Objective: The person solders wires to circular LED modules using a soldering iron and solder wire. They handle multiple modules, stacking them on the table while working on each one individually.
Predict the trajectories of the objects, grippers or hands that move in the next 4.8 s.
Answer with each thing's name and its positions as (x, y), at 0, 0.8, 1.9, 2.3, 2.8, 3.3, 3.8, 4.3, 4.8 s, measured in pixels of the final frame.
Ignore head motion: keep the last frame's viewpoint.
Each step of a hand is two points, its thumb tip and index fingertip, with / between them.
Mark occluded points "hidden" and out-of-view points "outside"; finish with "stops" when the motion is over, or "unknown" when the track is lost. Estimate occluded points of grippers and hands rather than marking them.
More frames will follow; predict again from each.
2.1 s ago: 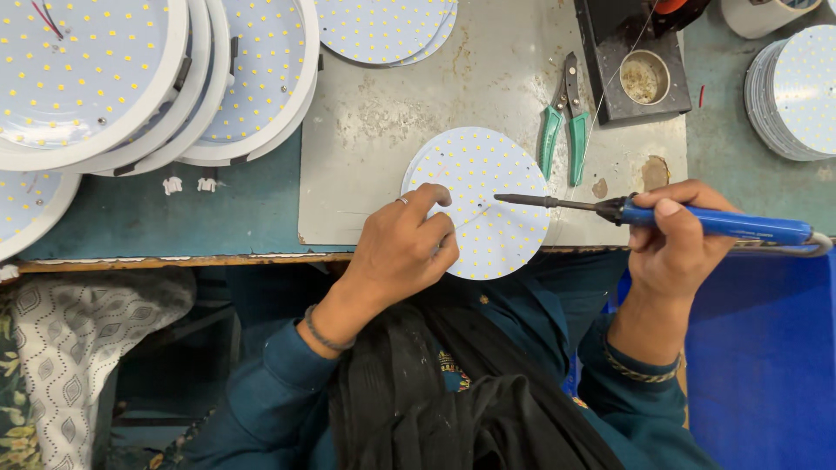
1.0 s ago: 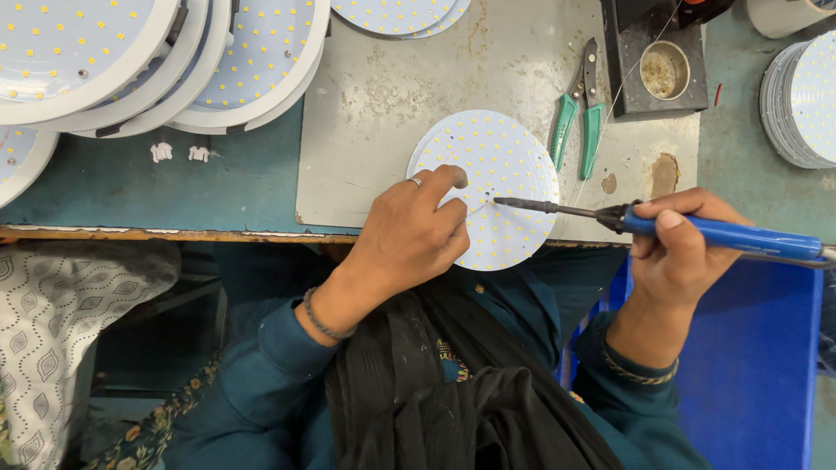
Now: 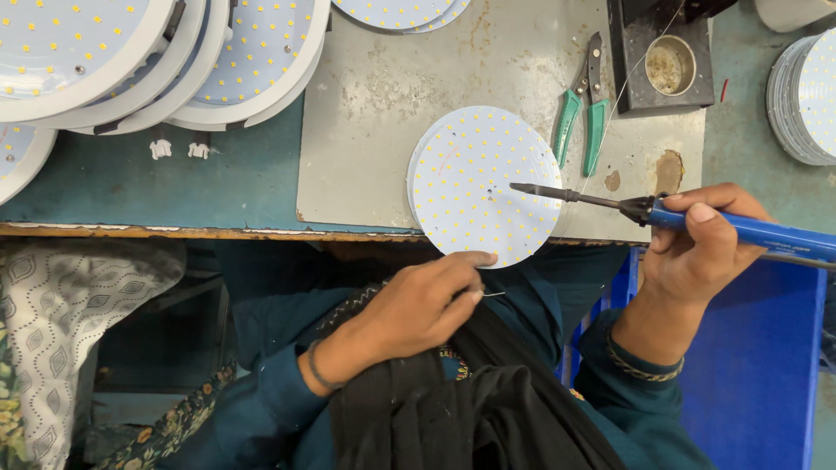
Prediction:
blue soldering iron: (679, 217) (653, 220) (697, 211) (694, 204) (675, 191) (689, 201) (711, 195) (695, 187) (591, 170)
piece of solder wire: (491, 295) (468, 280) (433, 278) (394, 244) (394, 178) (435, 97) (430, 95) (424, 94) (465, 150)
round LED board: (487, 187) (487, 187) (487, 187) (487, 187) (454, 146) (467, 147) (515, 26) outside outside
round LED board: hidden hidden hidden hidden hidden (470, 150) (470, 150) (470, 150) (468, 168)
left hand: (472, 290)/(468, 281) (451, 286)/(449, 280) (422, 284)/(420, 281) (389, 249)/(390, 249) (377, 179)/(374, 184) (423, 93)/(415, 86) outside (429, 82)/(418, 71) (499, 176)/(489, 171)
right hand: (707, 213)/(682, 216) (669, 212)/(646, 215) (756, 213)/(722, 221) (752, 214)/(716, 219) (731, 215)/(699, 212) (740, 218)/(712, 223) (764, 221)/(729, 215) (750, 212)/(715, 192) (563, 211)/(593, 175)

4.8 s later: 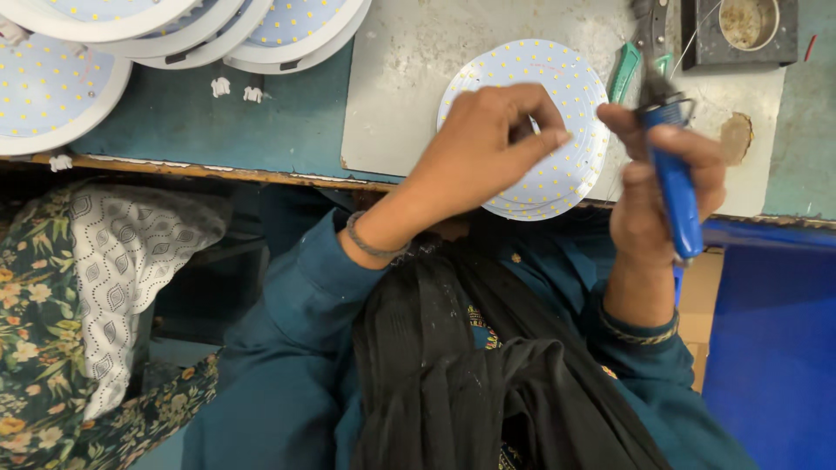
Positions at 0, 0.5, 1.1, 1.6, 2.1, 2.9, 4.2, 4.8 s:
blue soldering iron: (664, 131) (626, 138) (676, 116) (774, 119) (773, 158) (758, 157) (768, 162) (809, 141)
piece of solder wire: (523, 107) (566, 173) (502, 150) (502, 172) (519, 160) (524, 159) (516, 205) (552, 70)
left hand: (560, 134)/(548, 129) (543, 176)/(545, 183) (471, 153)/(467, 155) (471, 200)/(459, 191) (487, 194)/(478, 191) (499, 187)/(487, 184) (495, 207)/(495, 190) (534, 52)/(530, 41)
right hand: (627, 174)/(665, 137) (580, 165)/(626, 153) (631, 148)/(681, 137) (776, 157)/(813, 94) (765, 135)/(764, 150) (751, 135)/(755, 143) (778, 145)/(783, 152) outside

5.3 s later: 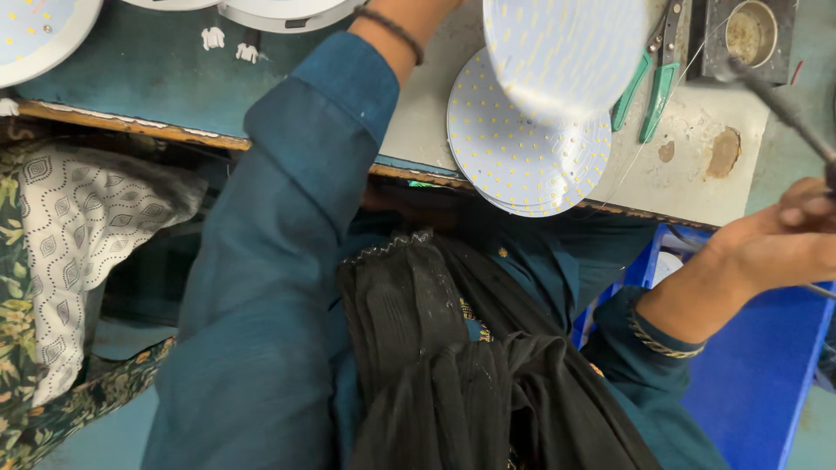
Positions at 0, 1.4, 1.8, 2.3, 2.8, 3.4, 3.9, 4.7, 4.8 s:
blue soldering iron: (810, 144) (687, 130) (672, 126) (706, 141) (734, 190) (703, 176) (701, 179) (683, 176) (684, 176)
piece of solder wire: hidden (600, 143) (574, 140) (515, 170) (503, 165) (503, 167) (503, 163) (491, 160) (491, 160)
round LED board: (564, 37) hidden hidden outside stops
left hand: (536, 8)/(524, 17) (577, 143)/(567, 145) (534, 137)/(530, 144) (466, 188)/(458, 183) (460, 202)/(448, 199) (464, 201)/(452, 195) (471, 195)/(455, 190) (461, 190)/(443, 190) (461, 189)/(443, 189)
right hand: outside/(817, 212) (614, 150)/(681, 139) (608, 149)/(662, 139) (672, 153)/(710, 129) (767, 179)/(737, 179) (707, 160)/(696, 167) (701, 165)/(689, 169) (684, 161)/(675, 163) (685, 161)/(674, 165)

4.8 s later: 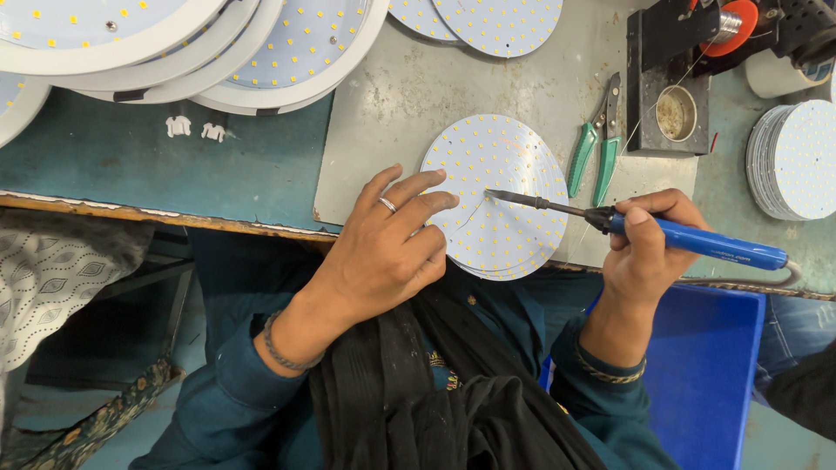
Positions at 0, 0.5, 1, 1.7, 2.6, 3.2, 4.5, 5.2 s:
blue soldering iron: (640, 226) (657, 230) (675, 230) (681, 245) (619, 249) (613, 247) (614, 261) (673, 253)
piece of solder wire: (468, 219) (447, 251) (428, 281) hidden (452, 223) (451, 224) (462, 228) hidden
round LED board: (491, 192) (491, 192) (473, 206) outside (466, 22) stops
round LED board: hidden hidden hidden (473, 214) (473, 214) (473, 214) (473, 214) (486, 186)
left hand: (440, 248)/(423, 249) (444, 241)/(437, 233) (411, 285)/(411, 274) (400, 65)/(405, 63) (416, 250)/(413, 247) (425, 245)/(418, 245) (446, 241)/(439, 239) (455, 248)/(450, 241)
right hand: (640, 213)/(630, 215) (667, 218)/(656, 217) (703, 230)/(684, 231) (702, 246)/(681, 249) (624, 236)/(607, 238) (609, 231)/(594, 233) (610, 249)/(601, 247) (709, 270)/(681, 263)

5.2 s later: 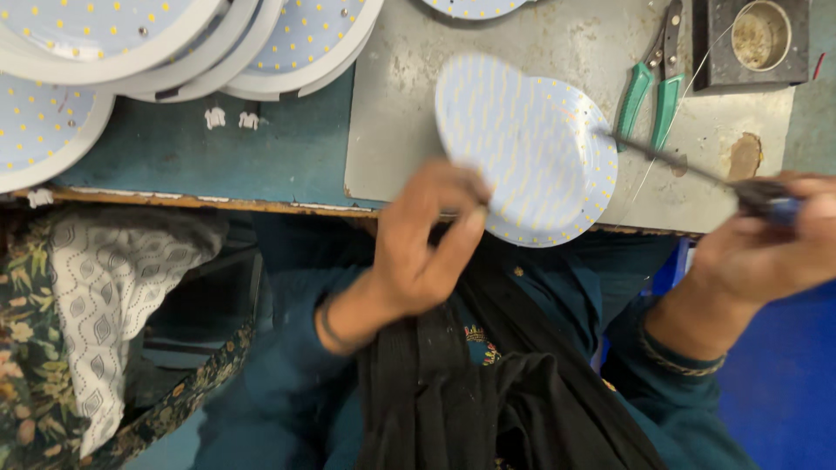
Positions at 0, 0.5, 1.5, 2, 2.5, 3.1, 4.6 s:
blue soldering iron: (771, 202) (785, 227) (695, 201) (698, 207) (714, 212) (708, 210) (620, 181)
piece of solder wire: hidden hidden (513, 171) (523, 163) (537, 170) hidden (559, 200)
round LED board: (511, 144) (518, 95) outside stops
right hand: (821, 221)/(782, 215) outside/(810, 236) (685, 184)/(671, 189) (695, 189)/(680, 192) (706, 193)/(689, 197) (701, 194)/(687, 196) (568, 204)/(610, 179)

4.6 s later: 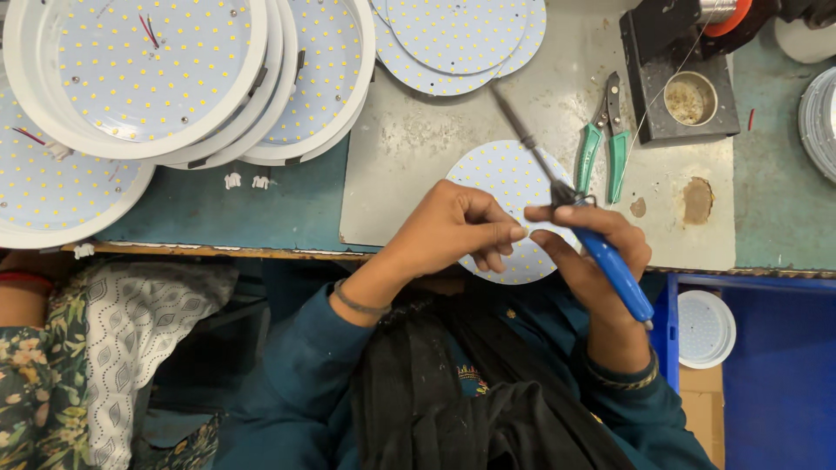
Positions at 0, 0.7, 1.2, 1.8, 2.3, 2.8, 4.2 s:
blue soldering iron: (576, 213) (607, 203) (680, 242) (659, 236) (671, 247) (659, 249) (723, 249)
piece of solder wire: (528, 232) (506, 219) (506, 215) (504, 213) (503, 217) hidden hidden
round LED board: (509, 211) (509, 211) (509, 211) (509, 211) (509, 211) (509, 211) (487, 35)
left hand: (517, 228)/(512, 237) (498, 224)/(491, 223) (493, 223)/(486, 221) (493, 222)/(485, 222) (490, 227)/(484, 227) (496, 226)/(489, 229) (450, 25)/(447, 20)
right hand: (536, 236)/(566, 211) (583, 222)/(604, 187) (680, 229)/(672, 231) (639, 229)/(635, 225) (660, 240)/(654, 233) (636, 240)/(635, 234) (752, 248)/(741, 243)

